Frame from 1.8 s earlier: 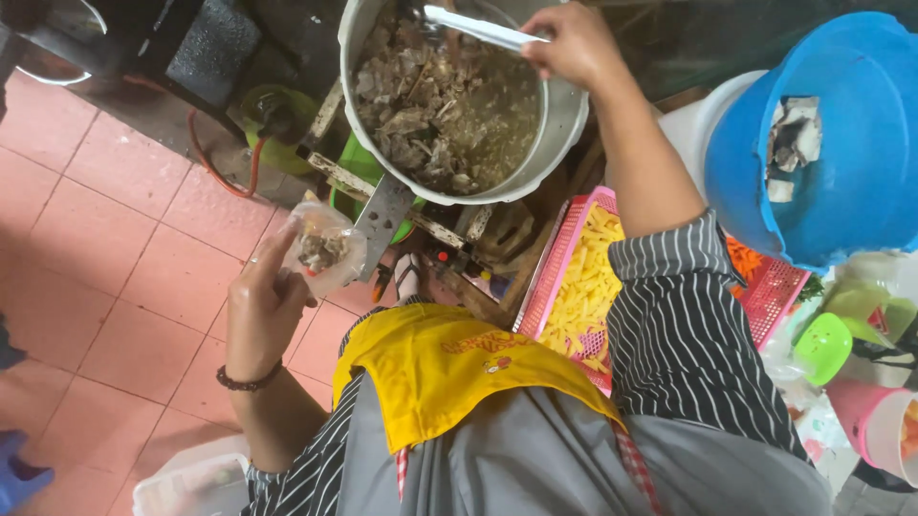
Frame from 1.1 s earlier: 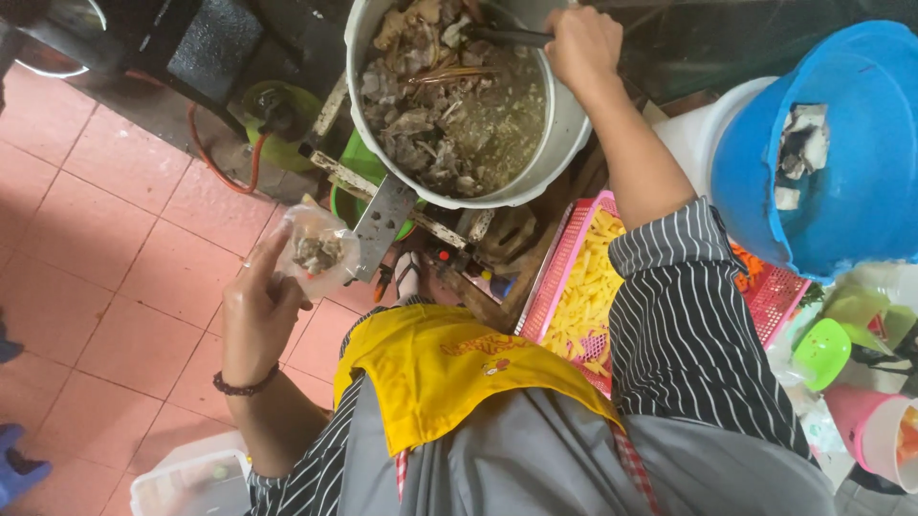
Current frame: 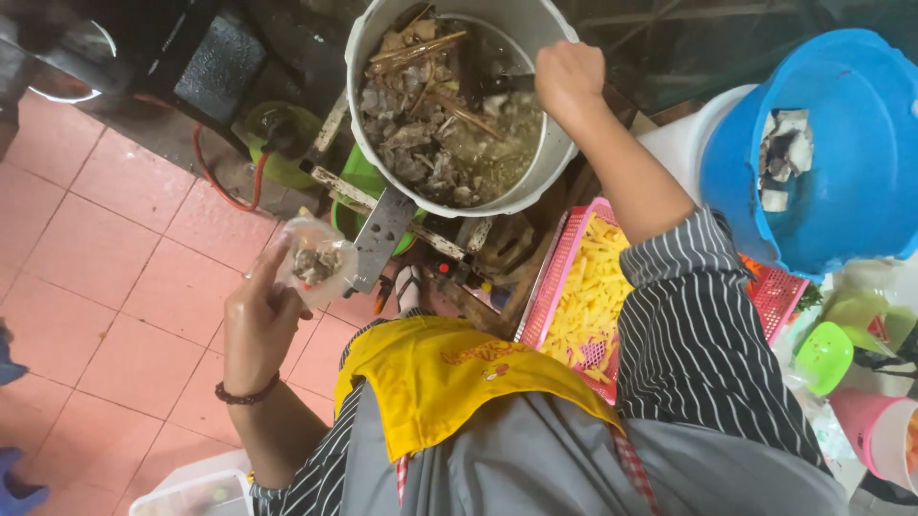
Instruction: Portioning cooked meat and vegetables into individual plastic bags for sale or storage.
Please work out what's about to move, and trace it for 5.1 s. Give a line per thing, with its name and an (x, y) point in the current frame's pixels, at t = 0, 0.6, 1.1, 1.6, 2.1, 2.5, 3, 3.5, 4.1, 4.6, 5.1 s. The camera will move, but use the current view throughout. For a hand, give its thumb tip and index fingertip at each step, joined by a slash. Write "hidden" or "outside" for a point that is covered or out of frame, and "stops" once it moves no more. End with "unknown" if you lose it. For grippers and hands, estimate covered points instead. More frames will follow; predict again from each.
metal tongs: (511, 83) (564, 86) (559, 95) (552, 115) (606, 125) (893, 137) (531, 94) (508, 57) (535, 89) (531, 87) (557, 89)
clear bag of meat and vegetables: (316, 262) (329, 251) (323, 255) (323, 252) (330, 249) (336, 251) (333, 260) (327, 257) (327, 259) (333, 258) (319, 257)
left hand: (289, 302)/(289, 244) (299, 292)/(304, 232) (293, 295)/(299, 233) (294, 293)/(299, 231) (292, 281)/(297, 223) (304, 287)/(310, 226) (302, 303)/(310, 235) (299, 298)/(303, 236) (298, 298)/(304, 234) (305, 300)/(309, 237) (296, 296)/(298, 235)
right hand: (553, 67)/(558, 72) (610, 78)/(614, 75) (614, 87)/(618, 90) (594, 112)/(596, 111) (657, 166)/(663, 148) (890, 217)/outside (572, 80)/(570, 83) (571, 73)/(573, 59) (583, 96)/(582, 89) (567, 78)/(568, 81) (602, 104)/(602, 100)

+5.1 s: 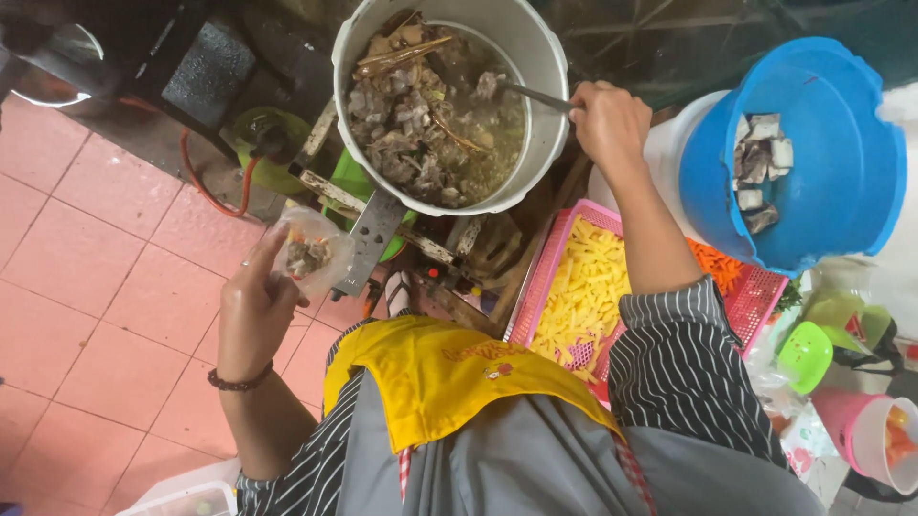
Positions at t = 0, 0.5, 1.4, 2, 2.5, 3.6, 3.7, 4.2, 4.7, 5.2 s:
metal tongs: (538, 97) (521, 92) (491, 103) (544, 91) (523, 82) (527, 108) (501, 126) (512, 84) (489, 38) (533, 67)
clear bag of meat and vegetables: (308, 254) (324, 257) (338, 241) (310, 254) (303, 258) (323, 245) (324, 246) (309, 257) (307, 261) (311, 250)
left hand: (285, 292)/(288, 232) (297, 297)/(301, 233) (311, 278)/(316, 215) (287, 292)/(286, 233) (281, 296)/(279, 234) (297, 284)/(292, 220) (295, 283)/(295, 221) (283, 300)/(288, 237) (281, 306)/(283, 239) (286, 291)/(289, 228)
right hand: (580, 112)/(580, 108) (556, 87)/(557, 88) (546, 115)/(548, 103) (578, 67)/(582, 73) (563, 82)/(560, 83) (571, 121)/(570, 111) (545, 135)/(544, 125) (549, 100)/(552, 81) (521, 33)/(523, 36) (586, 82)/(586, 78)

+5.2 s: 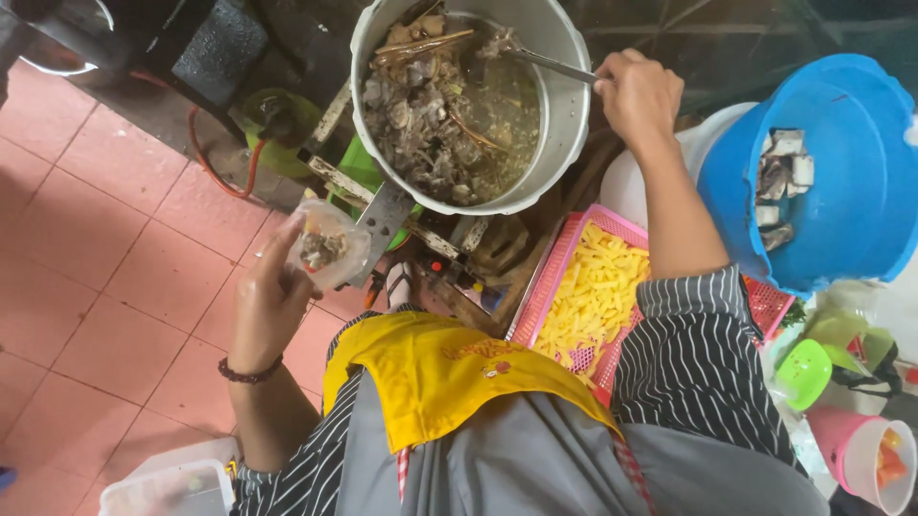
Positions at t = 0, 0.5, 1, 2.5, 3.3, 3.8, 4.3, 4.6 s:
metal tongs: (552, 64) (594, 90) (514, 134) (505, 101) (534, 76) (551, 102) (480, 151) (435, 217)
clear bag of meat and vegetables: (324, 247) (355, 235) (359, 235) (342, 247) (323, 246) (358, 236) (362, 227) (373, 223)
left hand: (298, 287)/(303, 224) (330, 271)/(335, 210) (330, 268)/(337, 207) (316, 285)/(317, 222) (300, 285)/(297, 223) (328, 267)/(335, 207) (338, 259)/(343, 199) (341, 258)/(355, 195)
right hand: (607, 82)/(607, 78) (646, 118)/(647, 109) (560, 148)/(564, 137) (565, 107)/(565, 90) (583, 90)/(582, 73) (586, 122)/(583, 117) (544, 164)/(540, 148) (502, 221)/(494, 197)

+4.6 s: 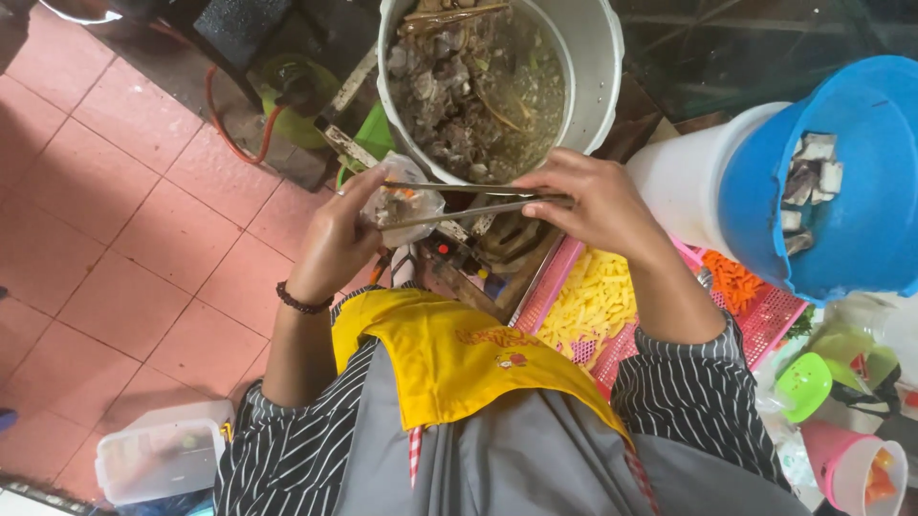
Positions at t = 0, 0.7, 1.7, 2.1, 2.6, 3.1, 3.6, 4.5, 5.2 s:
metal tongs: (466, 201) (521, 140) (478, 140) (422, 135) (453, 146) (453, 146) hidden hidden hidden
clear bag of meat and vegetables: (400, 202) (386, 202) (395, 205) (397, 213) (422, 240) (515, 293) (713, 429) (639, 321) (639, 321)
red and white tomato sauce pouch: hidden hidden hidden hidden (828, 435) (828, 435) (828, 435) (828, 435) (794, 423)
left hand: (365, 234)/(385, 171) (360, 232)/(371, 175) (371, 236)/(388, 170) (371, 242)/(389, 179) (395, 252)/(435, 216) (538, 308)/(571, 313) (598, 348)/(626, 344) (625, 359)/(651, 347) (601, 343)/(624, 325)
right hand: (531, 212)/(524, 187) (568, 159)/(572, 150) (498, 174)/(499, 167) (401, 144)/(439, 115) (457, 229)/(464, 217) (604, 328)/(612, 324) (782, 474)/(786, 473) (553, 409)/(541, 379) (706, 423)/(729, 422)

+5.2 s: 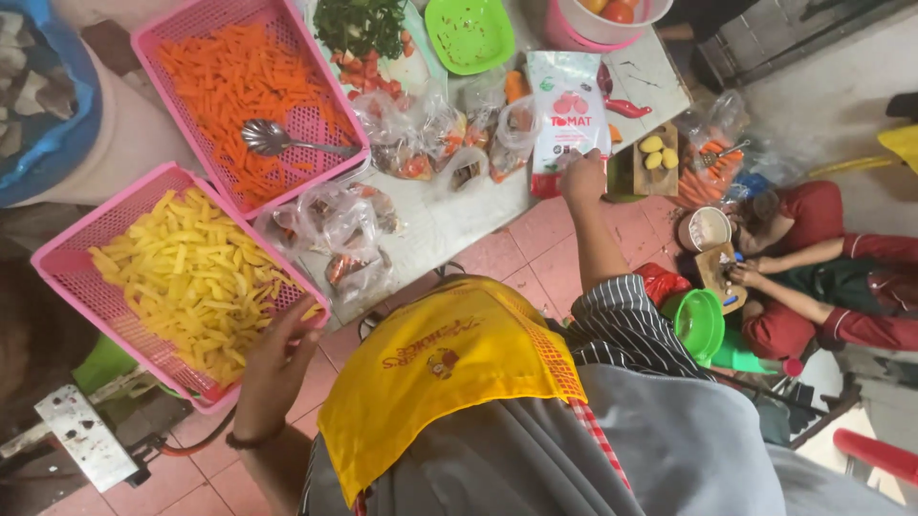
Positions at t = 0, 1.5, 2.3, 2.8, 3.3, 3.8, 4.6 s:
red and white tomato sauce pouch: (568, 122) (461, 189) (115, 375) stops
empty clear plastic bag: hidden hidden (453, 238) (305, 253) (324, 277) (329, 305) (376, 230)
clear bag of meat and vegetables: (402, 145) (402, 145) (402, 145) (402, 145) (402, 145) (402, 145) (287, 224)
clear bag of meat and vegetables: (349, 222) (349, 222) (349, 222) (349, 222) (217, 260) (186, 272) (209, 244)
clear bag of meat and vegetables: (356, 272) (356, 272) (246, 315) (208, 327) (219, 319) (222, 313) (214, 308)
left hand: (317, 337)/(314, 299) (370, 320)/(370, 289) (316, 310)/(284, 299) (248, 328)/(248, 315) (246, 323)/(246, 306) (251, 319)/(239, 302) (312, 240)/(334, 230)
right hand: (561, 178)/(572, 154) (495, 216)/(497, 212) (450, 180)/(445, 181) (303, 246)/(251, 240) (322, 226)/(314, 228) (283, 269)/(248, 256) (324, 184)/(339, 184)

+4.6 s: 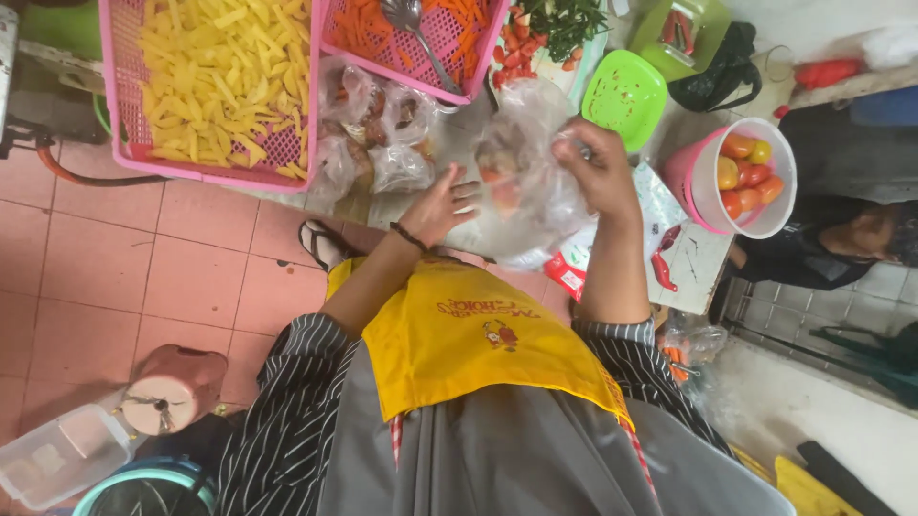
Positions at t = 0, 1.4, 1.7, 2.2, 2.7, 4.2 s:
empty clear plastic bag: (552, 215) (592, 237) (591, 237) (556, 256) (496, 166) (580, 218)
clear bag of meat and vegetables: (509, 155) (506, 190) (505, 194) (498, 223) (416, 127) (430, 119)
left hand: (454, 169)/(468, 175) (486, 182)/(491, 173) (487, 191)/(490, 169) (466, 235)/(460, 222) (456, 191)/(461, 179) (553, 205)/(555, 195)
right hand: (551, 148)/(556, 156) (654, 173)/(648, 176) (654, 173)/(649, 177) (554, 207)/(559, 203) (450, 111)/(443, 108) (648, 190)/(645, 173)

